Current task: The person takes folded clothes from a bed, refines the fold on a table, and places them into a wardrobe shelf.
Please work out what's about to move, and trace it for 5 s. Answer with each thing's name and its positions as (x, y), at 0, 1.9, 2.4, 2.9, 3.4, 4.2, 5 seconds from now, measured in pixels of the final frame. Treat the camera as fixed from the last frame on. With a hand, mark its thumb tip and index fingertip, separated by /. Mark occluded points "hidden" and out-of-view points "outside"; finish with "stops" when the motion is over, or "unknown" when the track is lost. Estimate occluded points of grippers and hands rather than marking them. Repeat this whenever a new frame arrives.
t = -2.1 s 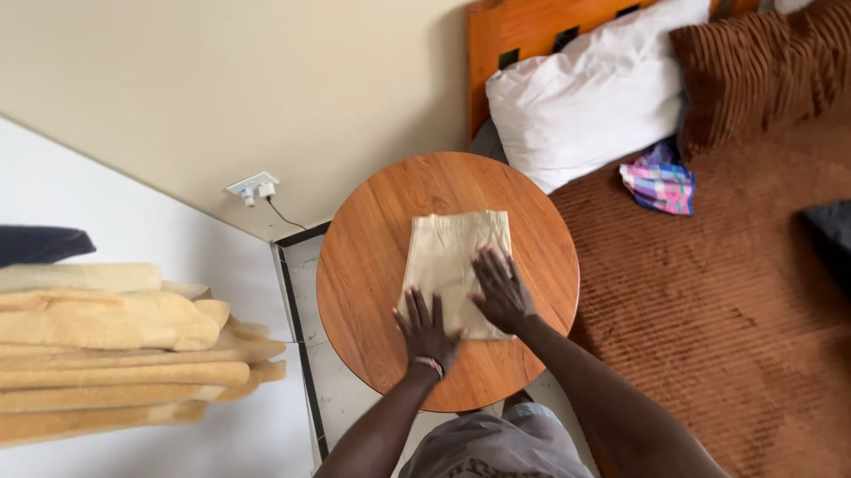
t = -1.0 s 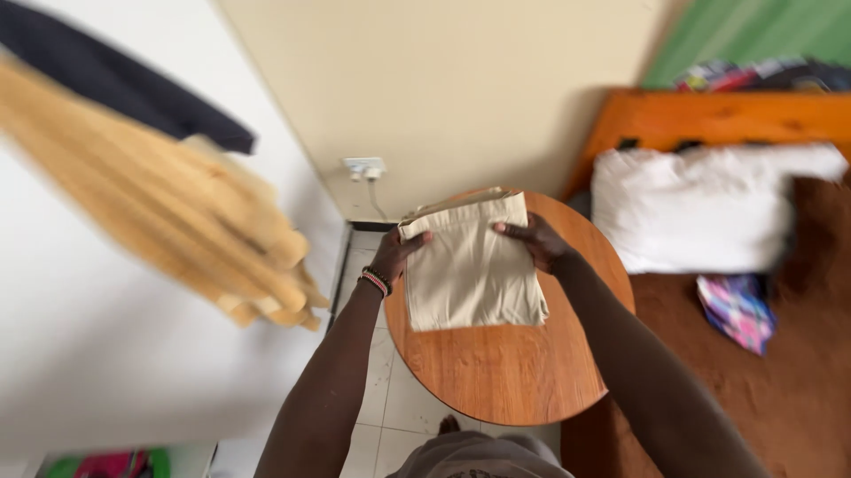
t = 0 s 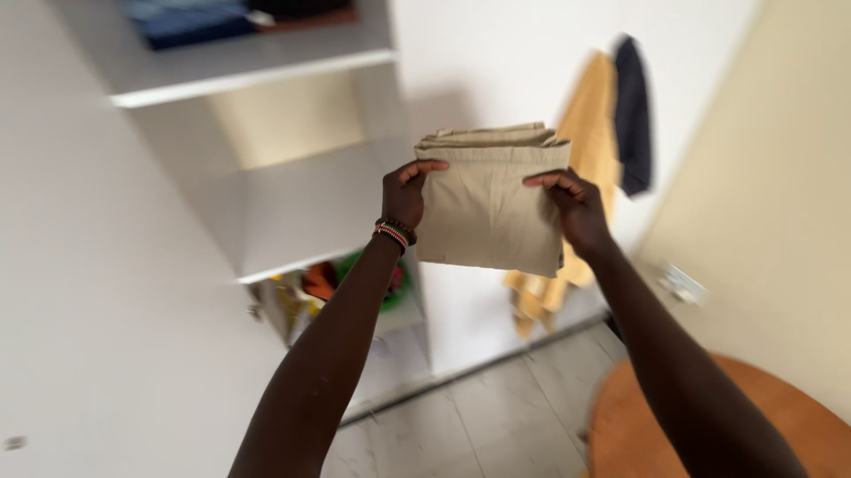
folded beige trousers: (491, 202) outside outside outside outside outside hidden
left hand: (422, 174)/(443, 170) outside outside outside outside outside unknown
right hand: (550, 186)/(538, 188) outside outside unknown

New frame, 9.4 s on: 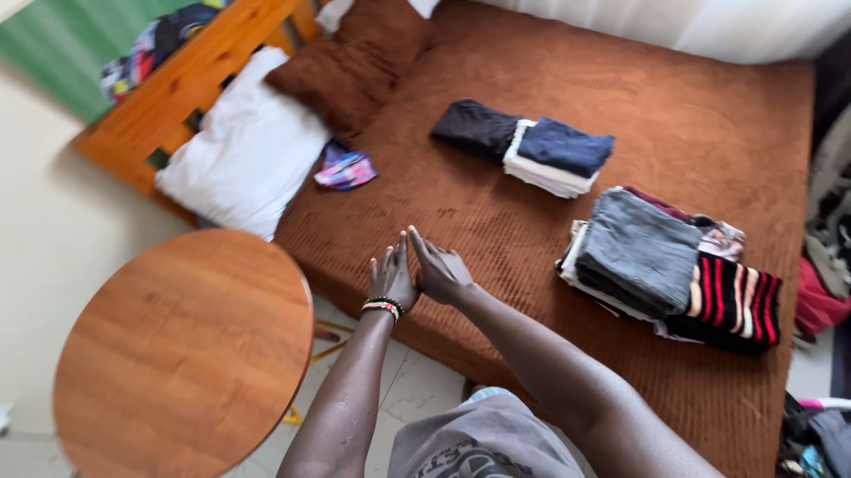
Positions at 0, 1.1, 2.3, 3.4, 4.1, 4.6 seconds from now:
folded dark brown garment: (476, 127) (476, 127) (476, 127) (470, 98) (425, 134) (343, 213)
left hand: (418, 281)/(396, 232) (442, 176)/(455, 181) (437, 135)/(446, 147) (442, 108)/(465, 117) (332, 131)/(370, 115) (289, 226)/(286, 230)
right hand: (419, 280)/(416, 225) (450, 148)/(451, 155) (487, 127)/(489, 144) (477, 100)/(481, 99) (470, 123)/(468, 118) (392, 182)/(372, 165)

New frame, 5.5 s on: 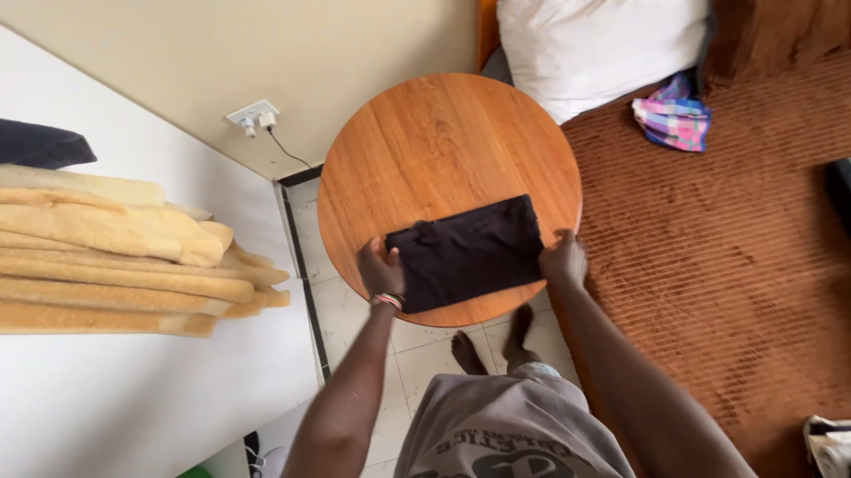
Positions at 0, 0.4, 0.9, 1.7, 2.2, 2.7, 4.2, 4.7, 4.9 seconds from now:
folded dark brown garment: (465, 254) (468, 245) (464, 248) (472, 249) (464, 252) (480, 265) (126, 411) outside outside
left hand: (395, 246)/(376, 238) (450, 263)/(436, 228) (458, 278)/(448, 237) (507, 221)/(532, 200) (502, 202)/(501, 185) (424, 262)/(411, 241) outside outside unknown
right hand: (553, 249)/(559, 234) (456, 259)/(457, 222) (449, 264)/(454, 225) (541, 211)/(539, 213) (498, 236)/(519, 199) (517, 228)/(531, 212) (67, 341)/(78, 300) outside unknown

